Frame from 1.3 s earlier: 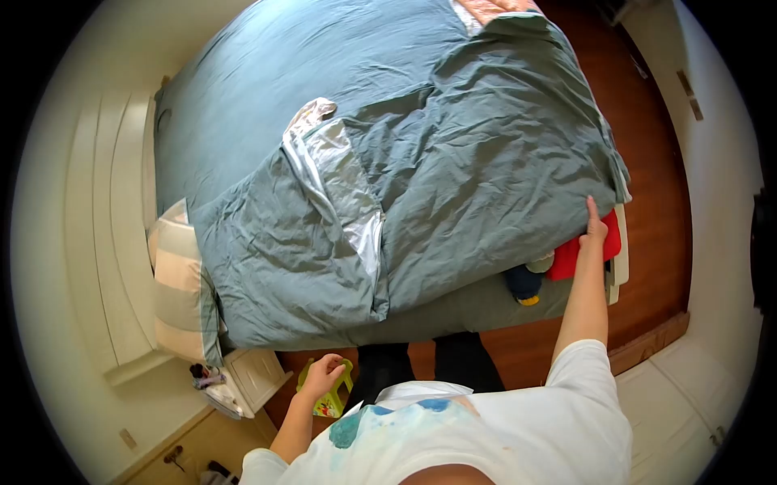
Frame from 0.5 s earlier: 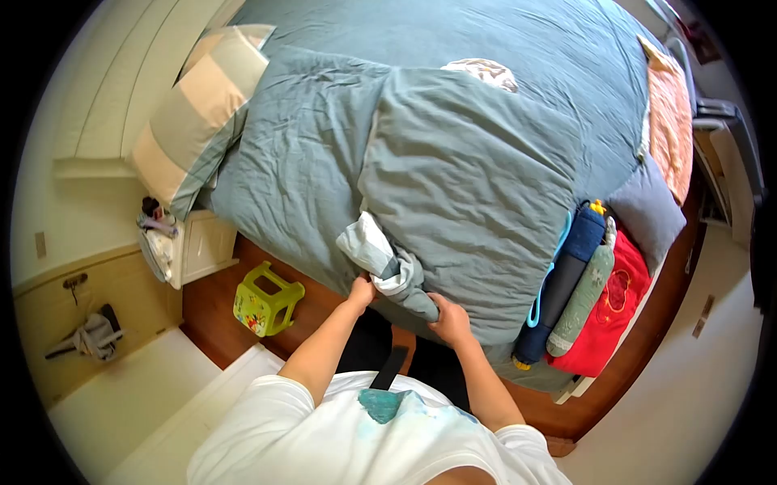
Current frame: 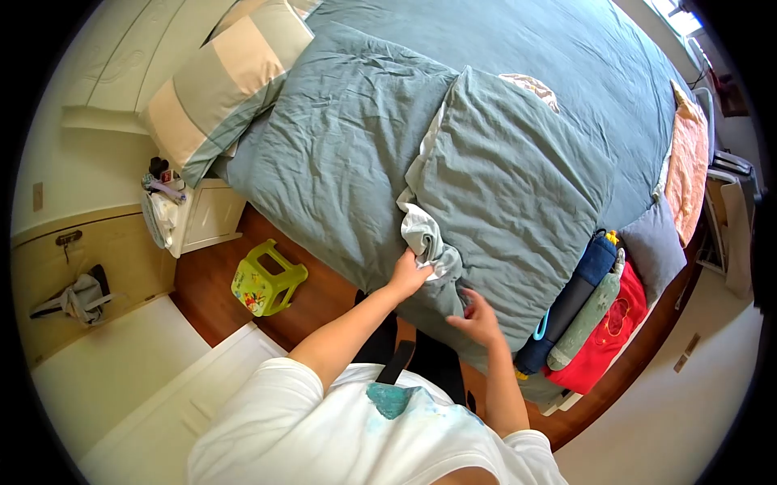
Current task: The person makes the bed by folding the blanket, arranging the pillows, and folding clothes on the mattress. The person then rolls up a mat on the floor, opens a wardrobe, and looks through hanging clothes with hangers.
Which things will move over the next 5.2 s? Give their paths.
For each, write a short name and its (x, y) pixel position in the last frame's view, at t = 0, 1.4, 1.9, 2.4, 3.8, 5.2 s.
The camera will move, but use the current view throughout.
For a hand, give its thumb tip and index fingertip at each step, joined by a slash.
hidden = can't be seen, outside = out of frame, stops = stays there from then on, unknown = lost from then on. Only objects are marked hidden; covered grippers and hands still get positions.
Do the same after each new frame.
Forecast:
grey-green blanket: (443, 176) (438, 200) (447, 194) (351, 140) (368, 141) (481, 197)
left hand: (434, 264)/(425, 244) (369, 274)/(365, 277) (429, 309)/(426, 280) (250, 273)/(233, 200) (274, 168)/(262, 172) (304, 307)/(302, 304)
right hand: (455, 319)/(465, 294) (530, 284)/(546, 284) (535, 308)/(541, 295) (251, 167)/(266, 147) (396, 182)/(406, 183) (498, 339)/(499, 345)

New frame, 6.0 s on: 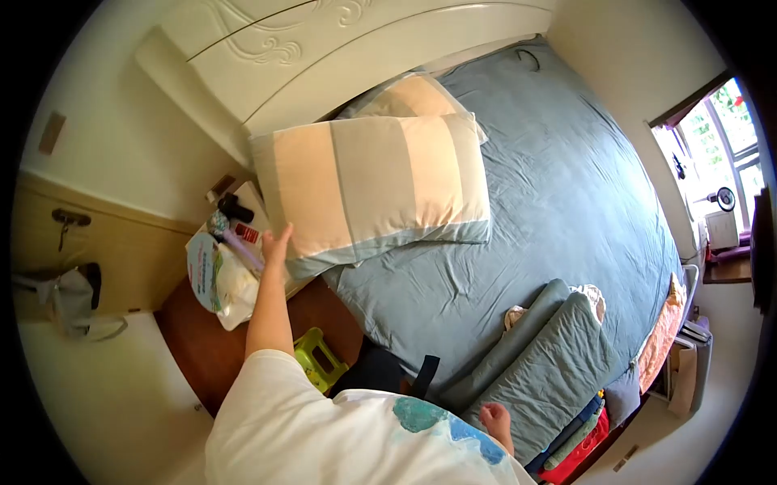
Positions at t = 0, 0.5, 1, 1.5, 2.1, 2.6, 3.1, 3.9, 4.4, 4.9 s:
peach and grey striped pillow: (370, 188) (374, 188) (416, 265) (423, 262) (453, 236) (533, 177) (495, 89) (495, 89) (495, 89) (514, 80)
left hand: (291, 227)/(277, 226) (293, 206)/(288, 215) (446, 371)/(444, 378) (433, 361)/(427, 371) (374, 236)/(382, 233) (485, 39)/(487, 15) (426, 72)/(417, 50) (380, 153)/(378, 132) (466, 105)/(459, 115) (507, 62)/(504, 62)
right hand: (483, 409)/(483, 408) (467, 399)/(468, 397) (478, 328)/(460, 329) (488, 330)/(474, 326) (535, 280)/(530, 269) (594, 277)/(599, 272) (515, 157)/(535, 151) (464, 252)/(472, 250) (471, 240)/(472, 239) (468, 243)/(473, 242)

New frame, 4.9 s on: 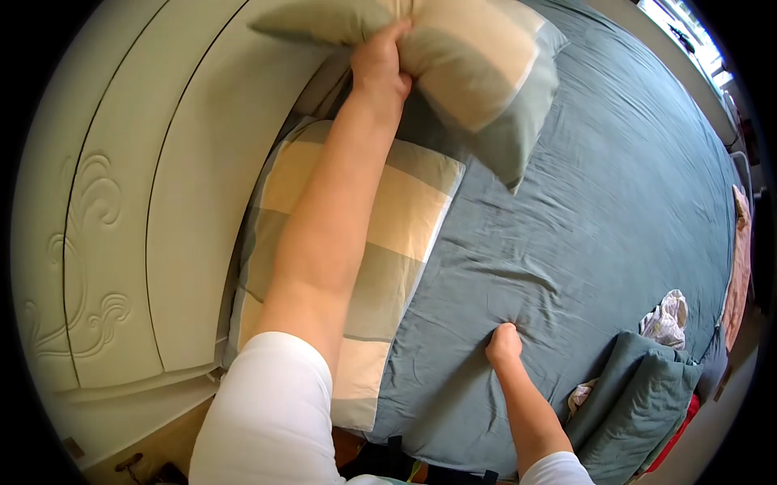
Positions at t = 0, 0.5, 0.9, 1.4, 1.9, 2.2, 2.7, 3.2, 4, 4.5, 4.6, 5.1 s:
grey-green blanket: (634, 400) (634, 400) (634, 400) (634, 400) (634, 400) (634, 400) (634, 400) (634, 400) (614, 417) (597, 409) (599, 410) (599, 428)
peach and grey striped pillow: (449, 55) (417, 74) (440, 55) stops
peach and grey striped pillow: (358, 261) (358, 261) (314, 266) (298, 316) (326, 287) (333, 296) stops
left hand: (406, 22)/(405, 21) (372, 88)/(386, 83) (425, 179)/(398, 145) (351, 348)/(315, 342) (445, 230)/(430, 216) (413, 382)/(412, 361) (409, 409)/(410, 388) (399, 448)/(393, 427) (615, 459)/(609, 445) (574, 447)/(558, 425) (577, 449)/(562, 429) outside/(606, 472)
right hand: (497, 344)/(503, 336) (497, 343)/(504, 335) (499, 341)/(501, 336) (496, 343)/(503, 334) (497, 342)/(498, 336) (496, 344)/(497, 337) (456, 400)/(454, 388) (590, 482)/(600, 475) (610, 460)/(622, 457) (627, 462)/(623, 464) (625, 465)/(622, 467) outside

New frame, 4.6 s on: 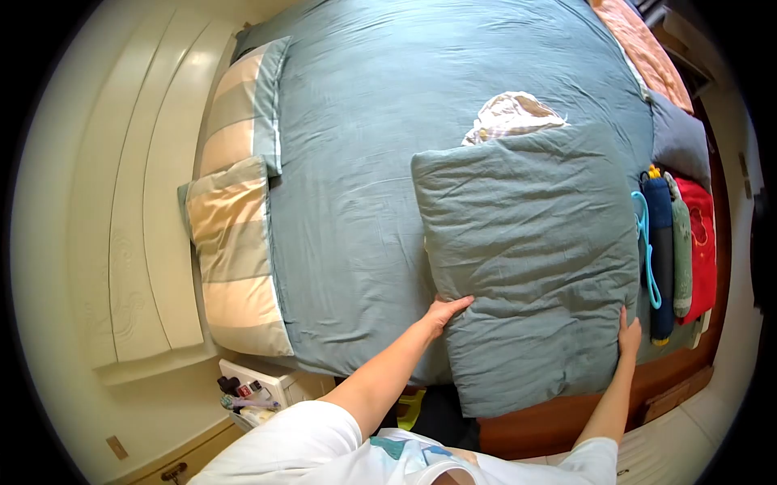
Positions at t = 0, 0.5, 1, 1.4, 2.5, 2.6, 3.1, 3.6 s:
grey-green blanket: (534, 261) (493, 268) (443, 275) (432, 277) (209, 181) stops
cream checked pajama pants: (435, 241) (435, 241) (435, 241) (435, 241) (435, 241) (470, 232) (353, 326) (382, 311)
left hand: (471, 299)/(455, 289) (417, 308)/(419, 279) (341, 323)/(335, 301) (307, 325)/(310, 302) (282, 360)/(282, 354) (299, 376)/(299, 370) (342, 348)/(345, 342) (354, 331)/(362, 315)
right hand: (622, 309)/(631, 316) (560, 367)/(550, 376) (489, 366)/(495, 371) (483, 370)/(473, 365) (424, 248)/(443, 228) (459, 250)/(483, 226) (335, 379)/(334, 373) (464, 262)/(470, 254)

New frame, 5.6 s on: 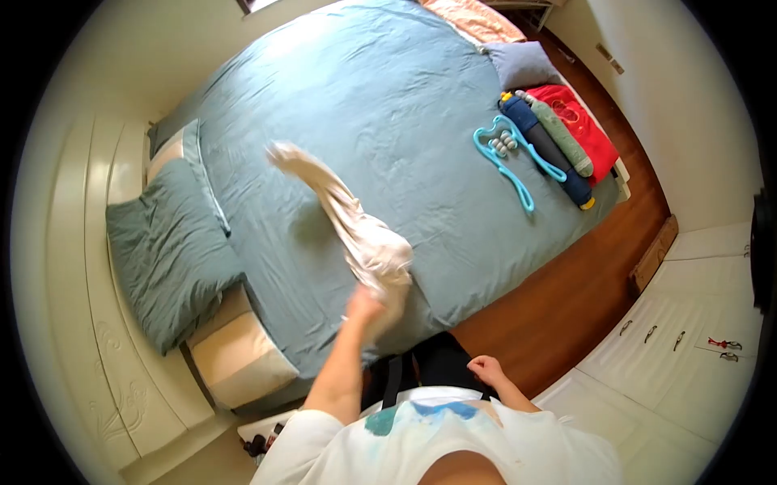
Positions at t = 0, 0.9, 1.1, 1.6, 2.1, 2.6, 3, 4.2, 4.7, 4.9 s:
cream checked pajama pants: (382, 273) (250, 264) (196, 247) (340, 170) (393, 255) (402, 228) stops
cream checked pajama shirt: (350, 221) (296, 239) (247, 235) (390, 180) (441, 219) (442, 204) stops
turquoise neck roller massager: (511, 153) (511, 153) (511, 153) (511, 153) (511, 153) (511, 153) (506, 156) (557, 120) stops
left hand: (371, 308)/(365, 288) (244, 311)/(229, 285) (212, 307)/(196, 279) (452, 227)/(404, 187) (455, 299)/(444, 295) (524, 234)/(515, 231) (531, 200)/(513, 200) (600, 160)/(596, 163) (547, 218)/(542, 220) (529, 203)/(524, 205)
right hand: (470, 364)/(471, 366) (480, 387)/(481, 388) (494, 386)/(494, 387) (548, 377)/(547, 379) (570, 376)/(569, 377) (596, 344)/(594, 345) (616, 283)/(613, 285) (619, 286)/(618, 288) (623, 297)/(622, 299) (626, 306)/(625, 308)

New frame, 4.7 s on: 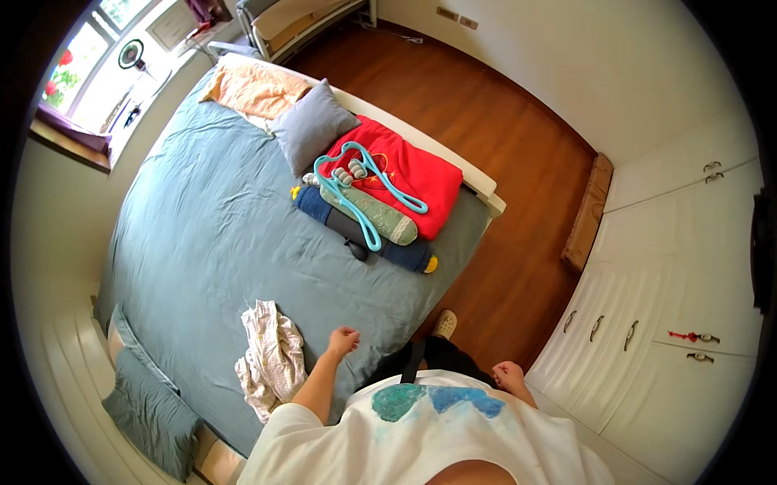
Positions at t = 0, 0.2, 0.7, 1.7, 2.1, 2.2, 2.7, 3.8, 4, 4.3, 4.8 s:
left hand: (357, 332)/(356, 333) (335, 324)/(334, 325) (367, 343)/(362, 345) (475, 290)/(467, 287) (510, 238)/(503, 234) (505, 225)/(498, 223) (525, 161)/(519, 161) (580, 185)/(577, 182) stops
right hand: (493, 368)/(493, 370) (498, 378)/(498, 379) (524, 350)/(524, 353) (578, 355)/(576, 357) (593, 315)/(592, 317) (596, 298)/(594, 302) (605, 268)/(604, 271) (573, 261)/(570, 269) (571, 264)/(566, 275) (578, 256)/(567, 265) (587, 241)/(579, 247)

